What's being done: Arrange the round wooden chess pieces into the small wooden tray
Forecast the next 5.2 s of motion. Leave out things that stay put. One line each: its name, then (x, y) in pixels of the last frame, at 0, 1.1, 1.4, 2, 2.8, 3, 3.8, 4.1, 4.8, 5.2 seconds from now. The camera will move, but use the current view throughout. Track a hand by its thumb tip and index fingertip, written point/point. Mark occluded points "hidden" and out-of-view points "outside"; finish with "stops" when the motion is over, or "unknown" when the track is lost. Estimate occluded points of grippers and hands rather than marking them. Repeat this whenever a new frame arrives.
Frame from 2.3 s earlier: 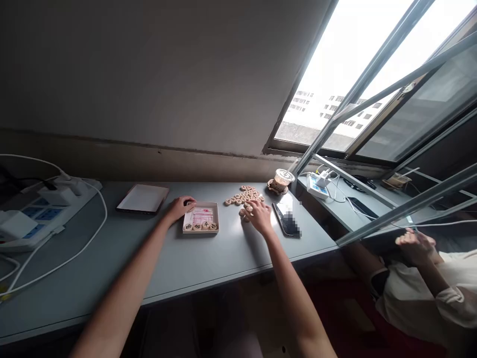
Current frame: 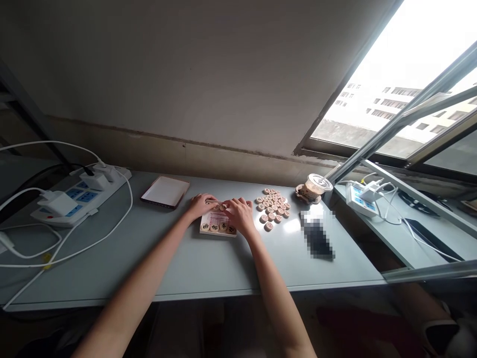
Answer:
round wooden chess piece: hidden (256, 201) (238, 202) (231, 208) stops
left hand: (216, 204)/(217, 203) (224, 207)/(223, 203) (223, 206)/(222, 203) (220, 198)/(221, 193) (217, 195)/(218, 195) (218, 196)/(219, 195) (218, 198)/(218, 197) stops
right hand: (224, 208)/(223, 204) (259, 203)/(259, 197) (241, 202)/(243, 201) (239, 205)/(237, 203) (312, 258)/(339, 254) (314, 268)/(336, 257) (310, 268)/(341, 257) (309, 264)/(340, 256) (273, 227)/(273, 219) (265, 212)/(266, 205)

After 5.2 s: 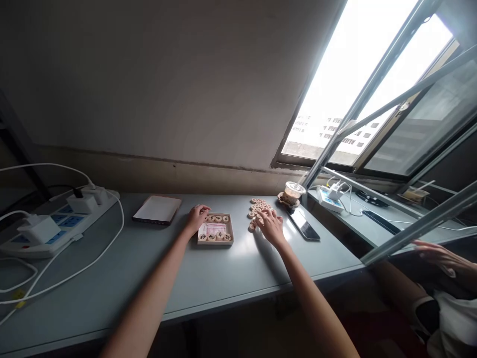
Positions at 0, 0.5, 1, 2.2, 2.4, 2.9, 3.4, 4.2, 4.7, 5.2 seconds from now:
round wooden chess piece: (256, 221) (235, 213) (218, 220) (215, 222) (212, 220) (209, 225) stops
round wooden chess piece: hidden hidden hidden hidden hidden (252, 209) (221, 221) (218, 225) stops
round wooden chess piece: hidden hidden hidden hidden hidden hidden hidden (255, 209) (239, 212) (226, 219)
left hand: (206, 210)/(210, 211) (203, 212)/(204, 214) (205, 212)/(208, 212) (207, 219)/(207, 215) (207, 218)/(207, 211) (208, 222)/(209, 214) (205, 224)/(207, 212) (208, 220)/(208, 213) (207, 223)/(209, 213) (207, 225)/(208, 213)
right hand: (256, 217)/(255, 212) (234, 215)/(234, 213) (218, 218)/(216, 211) (213, 224)/(215, 221) (209, 227)/(211, 222) (254, 211)/(251, 209) (221, 224)/(219, 221) (259, 209)/(257, 208) (242, 212)/(242, 212) (226, 224)/(227, 221)

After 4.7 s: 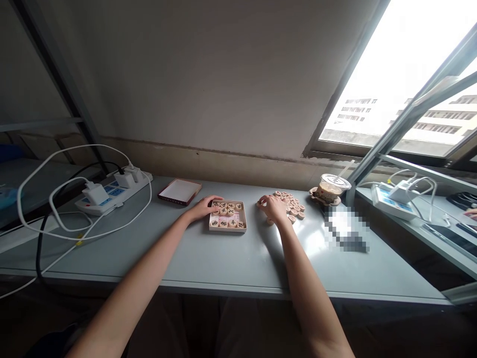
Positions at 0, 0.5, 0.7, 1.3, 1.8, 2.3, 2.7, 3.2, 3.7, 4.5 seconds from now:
round wooden chess piece: (259, 204) (242, 208) (241, 209) (241, 212) (240, 210) (240, 209) (237, 211) (239, 212) (239, 212) hidden
round wooden chess piece: hidden hidden hidden hidden hidden hidden hidden hidden (274, 210) (218, 215)
right hand: (261, 203)/(261, 203) (240, 212)/(242, 209) (240, 212)/(241, 209) (241, 213)/(240, 213) (238, 211)/(241, 212) (237, 212)/(239, 213) (236, 216)/(235, 219) (273, 202)/(272, 202) (274, 206)/(276, 210) (222, 213)/(220, 217)

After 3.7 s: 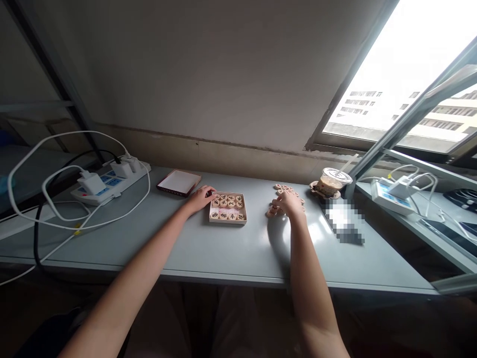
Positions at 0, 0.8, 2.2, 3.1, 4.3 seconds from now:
round wooden chess piece: (274, 203) (219, 206) (215, 211) hidden (216, 210)
left hand: (216, 194)/(216, 194) (216, 195)/(217, 194) (217, 207)/(217, 192) (219, 205)/(217, 188) (223, 202)/(224, 193)
right hand: (274, 198)/(276, 202) (223, 204)/(221, 209) (218, 214)/(216, 213) (242, 200)/(240, 200) (226, 209)/(226, 207)

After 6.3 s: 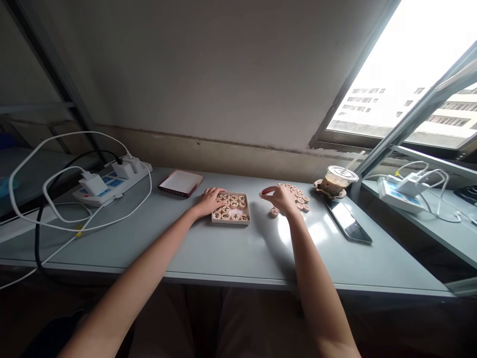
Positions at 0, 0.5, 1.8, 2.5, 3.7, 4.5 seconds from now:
round wooden chess piece: (262, 195) (236, 205) (235, 210) stops
left hand: (225, 202)/(226, 193) (226, 202)/(226, 192) (233, 209)/(238, 200) (232, 208)/(236, 200) (232, 207)/(234, 198) (218, 195)/(221, 191)
right hand: (261, 193)/(262, 196) (234, 207)/(236, 206) (255, 192)/(252, 191) (243, 203)/(241, 203) (243, 201)/(242, 202) (284, 187)/(281, 186)

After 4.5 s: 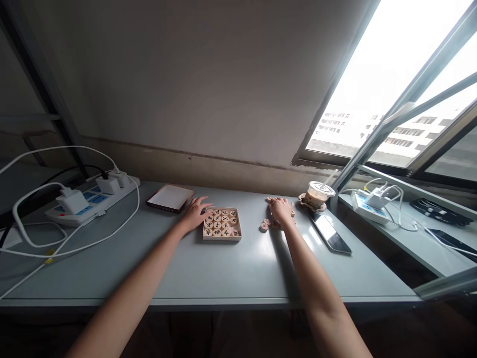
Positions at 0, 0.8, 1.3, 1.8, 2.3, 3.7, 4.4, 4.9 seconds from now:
round wooden chess piece: (269, 201) (248, 210) (237, 220) (237, 220) (235, 221) (244, 228) stops
left hand: (209, 210)/(212, 205) (224, 220)/(226, 223) (225, 222)/(227, 225) (226, 224)/(227, 229) (231, 227)/(236, 221) (208, 208)/(208, 206) stops
right hand: (272, 201)/(269, 200) (249, 213)/(245, 206) (232, 227)/(231, 224) (232, 223)/(231, 225) (232, 219)/(235, 222) (235, 224)/(232, 228) (230, 230)/(225, 234) (261, 225)/(258, 216)

